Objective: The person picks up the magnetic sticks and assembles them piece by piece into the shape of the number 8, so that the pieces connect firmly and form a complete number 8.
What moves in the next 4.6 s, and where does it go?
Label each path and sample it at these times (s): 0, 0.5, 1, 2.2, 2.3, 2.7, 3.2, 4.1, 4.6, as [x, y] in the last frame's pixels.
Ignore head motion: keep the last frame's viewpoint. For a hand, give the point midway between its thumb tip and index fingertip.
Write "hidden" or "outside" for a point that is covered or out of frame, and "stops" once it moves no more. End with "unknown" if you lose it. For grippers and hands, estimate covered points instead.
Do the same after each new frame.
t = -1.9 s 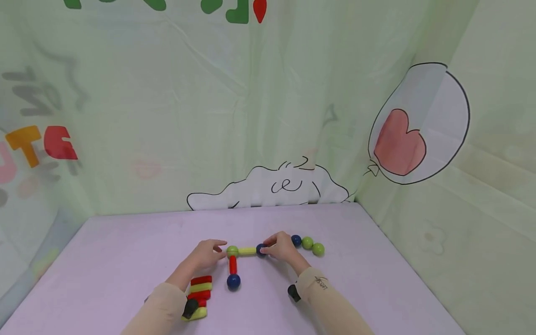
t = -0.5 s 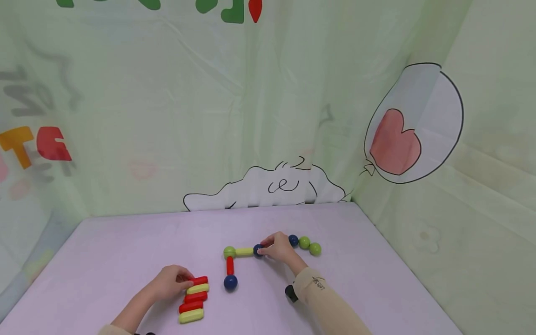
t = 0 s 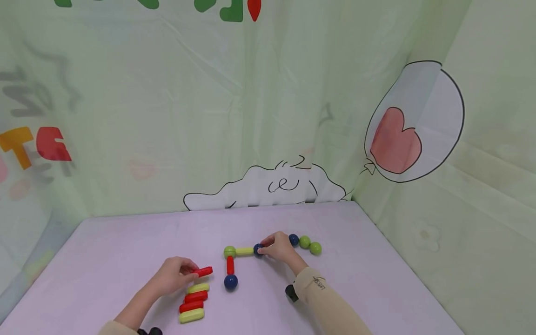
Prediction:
red magnetic stick: [203, 272] [224, 266] [249, 276] [248, 282] stops
left hand: [211, 274] [235, 268] [258, 275] [257, 281] stops
right hand: [272, 248] [272, 248] [272, 248] [271, 247] [272, 247] [271, 247] [278, 242] [310, 237] [325, 239]

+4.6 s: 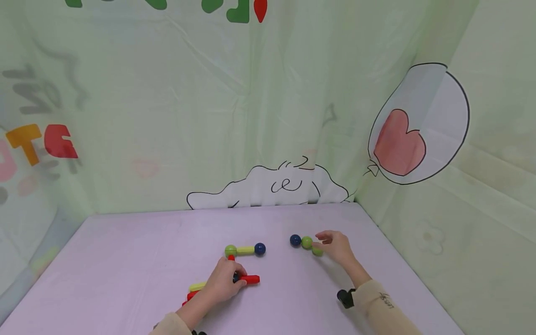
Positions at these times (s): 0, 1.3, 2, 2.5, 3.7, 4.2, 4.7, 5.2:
green magnetic ball: [317, 249] [314, 254] [294, 265] [277, 273] [264, 279] stops
left hand: [260, 279] [259, 280] [259, 280] [259, 280] [259, 280] [249, 275] [218, 277] [216, 284]
right hand: [327, 240] [326, 253] [306, 264] [289, 271] [276, 277] stops

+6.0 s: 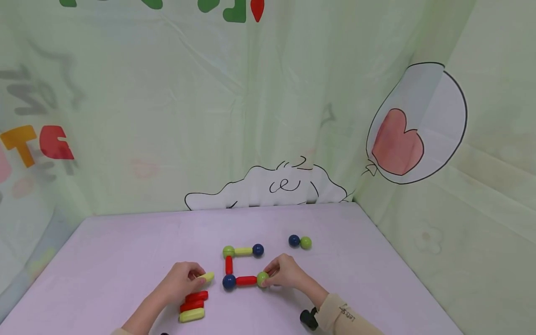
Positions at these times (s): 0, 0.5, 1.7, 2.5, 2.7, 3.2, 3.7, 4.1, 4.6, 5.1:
magnetic stick-and-ball assembly: [229, 259] [229, 259] [229, 259] [229, 259] [229, 259] [229, 259] [233, 256] [231, 254] [230, 248] [230, 246]
red magnetic stick: [246, 280] [246, 280] [246, 280] [246, 280] [246, 280] [246, 280] [246, 278] [247, 274] [246, 266] [246, 262]
green magnetic ball: [263, 279] [263, 280] [263, 280] [263, 280] [263, 280] [263, 279] [263, 276] [263, 273] [261, 266] [261, 261]
yellow magnetic stick: [205, 278] [227, 261] [259, 264] [260, 264] [260, 264] [260, 263] [261, 261] [260, 258] [259, 252] [258, 247]
left hand: [219, 278] [239, 263] [270, 262] [273, 264] [273, 264] [269, 259] [257, 263] [247, 272] [239, 264] [218, 287]
right hand: [275, 280] [275, 279] [275, 279] [277, 279] [278, 278] [278, 278] [277, 276] [277, 272] [276, 265] [275, 261]

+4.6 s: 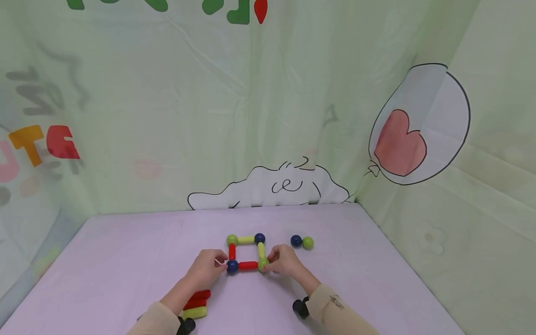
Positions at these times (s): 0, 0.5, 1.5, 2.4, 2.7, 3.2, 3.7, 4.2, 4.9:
red magnetic stick: [201, 295] [201, 295] [208, 284] [226, 281] [229, 280] [229, 278] stops
left hand: [241, 264] [220, 286] [222, 286] [240, 278] [242, 277] stops

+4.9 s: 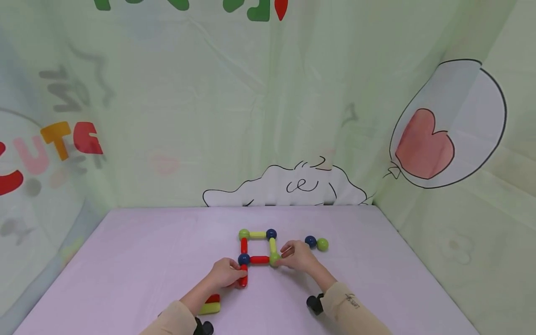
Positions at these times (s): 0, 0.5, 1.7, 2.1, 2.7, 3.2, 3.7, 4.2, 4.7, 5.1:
green magnetic ball: [322, 245] [322, 245] [322, 245] [322, 244] [323, 246] [322, 252] [314, 260] [300, 269] [284, 278] [272, 284]
right hand: [290, 257] [309, 246] [335, 240] [336, 242] [336, 244] [336, 250] [328, 258] [313, 267] [296, 275] [284, 281]

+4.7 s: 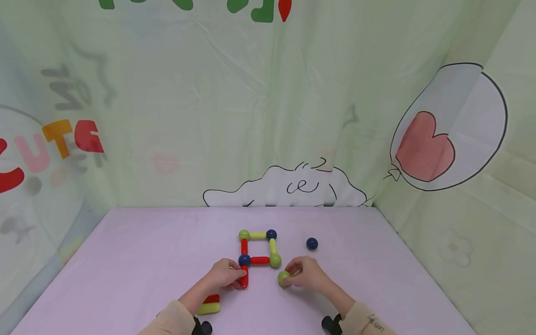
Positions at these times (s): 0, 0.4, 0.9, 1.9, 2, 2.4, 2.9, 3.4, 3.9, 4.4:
green magnetic ball: [284, 279] [272, 284] [259, 291] [246, 294] stops
left hand: [256, 272] [256, 272] [257, 272] [257, 271] [256, 271] [256, 270] [255, 273] [255, 274] [251, 279] [229, 290]
right hand: [296, 276] [284, 282] [270, 288] [260, 291] [260, 289] [268, 277] [283, 258] stops

